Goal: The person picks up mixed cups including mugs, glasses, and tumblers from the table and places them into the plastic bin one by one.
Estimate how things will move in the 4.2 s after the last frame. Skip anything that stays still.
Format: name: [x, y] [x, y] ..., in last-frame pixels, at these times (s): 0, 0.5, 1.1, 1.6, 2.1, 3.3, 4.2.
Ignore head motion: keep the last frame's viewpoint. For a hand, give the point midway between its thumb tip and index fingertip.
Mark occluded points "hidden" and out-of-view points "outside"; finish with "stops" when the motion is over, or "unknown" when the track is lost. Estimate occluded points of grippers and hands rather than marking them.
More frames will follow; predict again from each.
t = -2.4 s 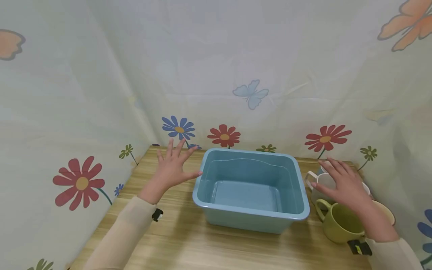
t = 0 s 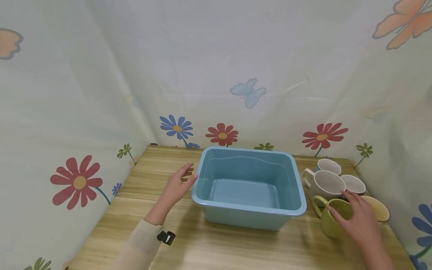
green polka-dot mug: [335, 219] [335, 219] [335, 219] [335, 219] [335, 218] [338, 219] [347, 213]
right hand: [328, 198] [330, 204] [328, 205] [328, 207] [330, 209] [333, 208] [342, 202]

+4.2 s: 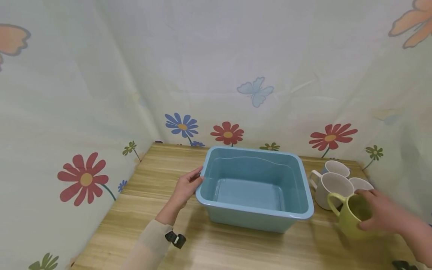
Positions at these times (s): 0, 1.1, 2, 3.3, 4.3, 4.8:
green polka-dot mug: [356, 218] [364, 195] [360, 178] [330, 157] [296, 152] [284, 156]
right hand: [350, 205] [359, 185] [352, 171] [323, 152] [288, 149] [276, 153]

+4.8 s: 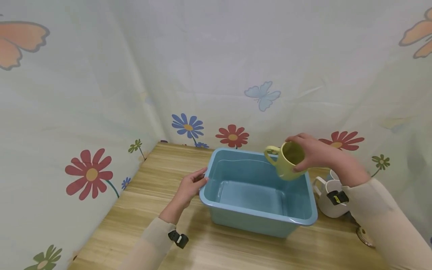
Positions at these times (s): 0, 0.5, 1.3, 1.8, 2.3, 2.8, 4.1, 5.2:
green polka-dot mug: [290, 160] [278, 162] [265, 168] [259, 171] [253, 172] [248, 174] [239, 179] [237, 181]
right hand: [282, 157] [271, 159] [257, 164] [252, 166] [246, 168] [242, 171] [232, 175] [229, 176]

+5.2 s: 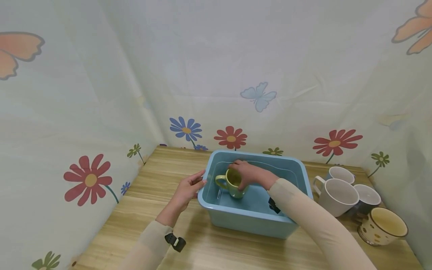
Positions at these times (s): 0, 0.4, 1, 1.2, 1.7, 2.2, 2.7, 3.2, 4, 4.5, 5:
right hand: [228, 178] [227, 179] [227, 180] [227, 180] [227, 180] [227, 181] [228, 181] [228, 180] [231, 174] [235, 168] [243, 162]

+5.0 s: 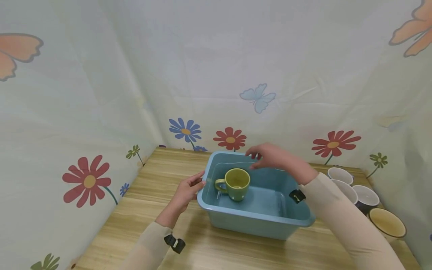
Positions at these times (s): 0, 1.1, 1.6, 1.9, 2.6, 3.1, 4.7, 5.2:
large white mug: [346, 192] [346, 192] [346, 192] [346, 192] [346, 192] [346, 192] [335, 196] [336, 197]
right hand: [243, 163] [285, 160] [307, 166] [318, 173] [325, 181] [325, 188] [324, 188] unknown

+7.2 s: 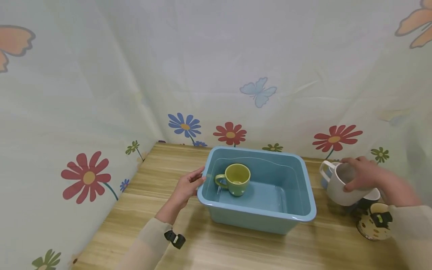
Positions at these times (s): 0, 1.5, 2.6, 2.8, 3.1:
large white mug: [346, 184] [352, 172] [339, 163] [333, 162] [328, 161]
right hand: [336, 174] [343, 162] [330, 154] [322, 154] [317, 154]

